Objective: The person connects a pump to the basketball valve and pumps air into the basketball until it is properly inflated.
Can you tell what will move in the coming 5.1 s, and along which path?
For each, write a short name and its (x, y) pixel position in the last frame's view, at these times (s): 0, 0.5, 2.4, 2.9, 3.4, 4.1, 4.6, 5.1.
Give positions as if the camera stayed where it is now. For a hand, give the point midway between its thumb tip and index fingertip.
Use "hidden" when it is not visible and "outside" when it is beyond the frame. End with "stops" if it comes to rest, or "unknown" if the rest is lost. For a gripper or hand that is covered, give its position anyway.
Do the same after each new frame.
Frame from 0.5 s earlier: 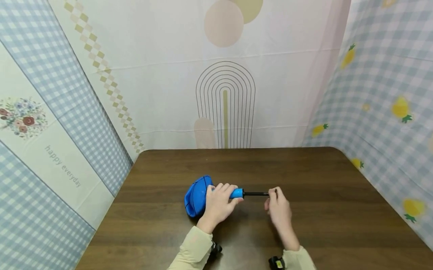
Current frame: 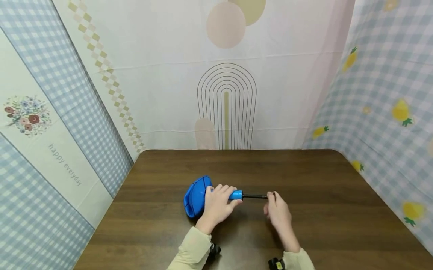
small blue basketball: (198, 197) (197, 197) (195, 192) (198, 189) (201, 191) (210, 191) (201, 188) (202, 194)
blue hand pump with black plunger: (235, 195) (235, 194) (235, 185) (236, 182) (235, 182) (240, 187) (222, 195) (223, 199)
left hand: (243, 195) (243, 194) (244, 183) (244, 181) (243, 182) (246, 188) (229, 195) (231, 199)

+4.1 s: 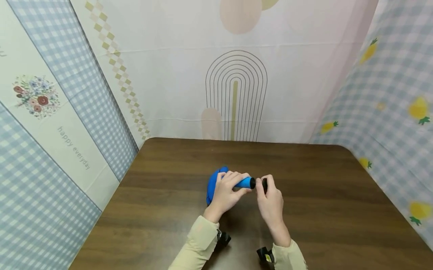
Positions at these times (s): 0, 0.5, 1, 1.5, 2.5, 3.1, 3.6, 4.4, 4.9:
small blue basketball: (215, 184) (206, 180) (207, 186) (206, 188) (213, 194) (214, 190) (216, 189) (215, 188) (204, 181)
blue hand pump with black plunger: (246, 182) (227, 189) (228, 193) (230, 196) (244, 199) (247, 194) (250, 193) (244, 195) (237, 192)
left hand: (252, 183) (234, 189) (235, 193) (238, 195) (251, 200) (255, 195) (257, 194) (248, 195) (239, 193)
right hand: (259, 181) (240, 189) (241, 193) (243, 195) (261, 199) (275, 199) (277, 197) (259, 195) (252, 197)

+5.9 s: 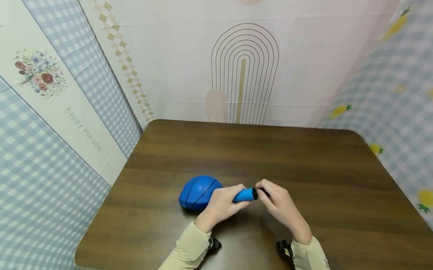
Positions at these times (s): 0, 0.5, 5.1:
small blue basketball: (200, 192) (216, 171) (225, 174)
blue hand pump with black plunger: (246, 195) (261, 166) (267, 167)
left hand: (251, 198) (263, 166) (274, 166)
right hand: (258, 191) (275, 165) (303, 164)

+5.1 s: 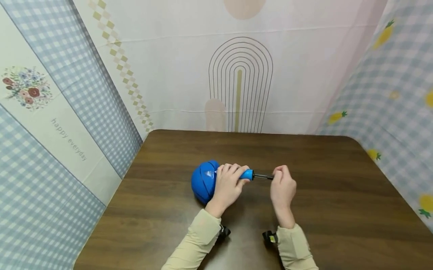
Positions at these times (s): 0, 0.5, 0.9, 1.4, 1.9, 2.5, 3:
small blue basketball: (206, 181) (208, 182) (207, 182) (198, 187) (201, 183) (206, 181) (202, 176)
blue hand pump with black plunger: (246, 174) (248, 174) (248, 175) (236, 179) (238, 172) (241, 170) (235, 162)
left hand: (252, 174) (255, 174) (255, 174) (245, 179) (245, 171) (248, 169) (240, 163)

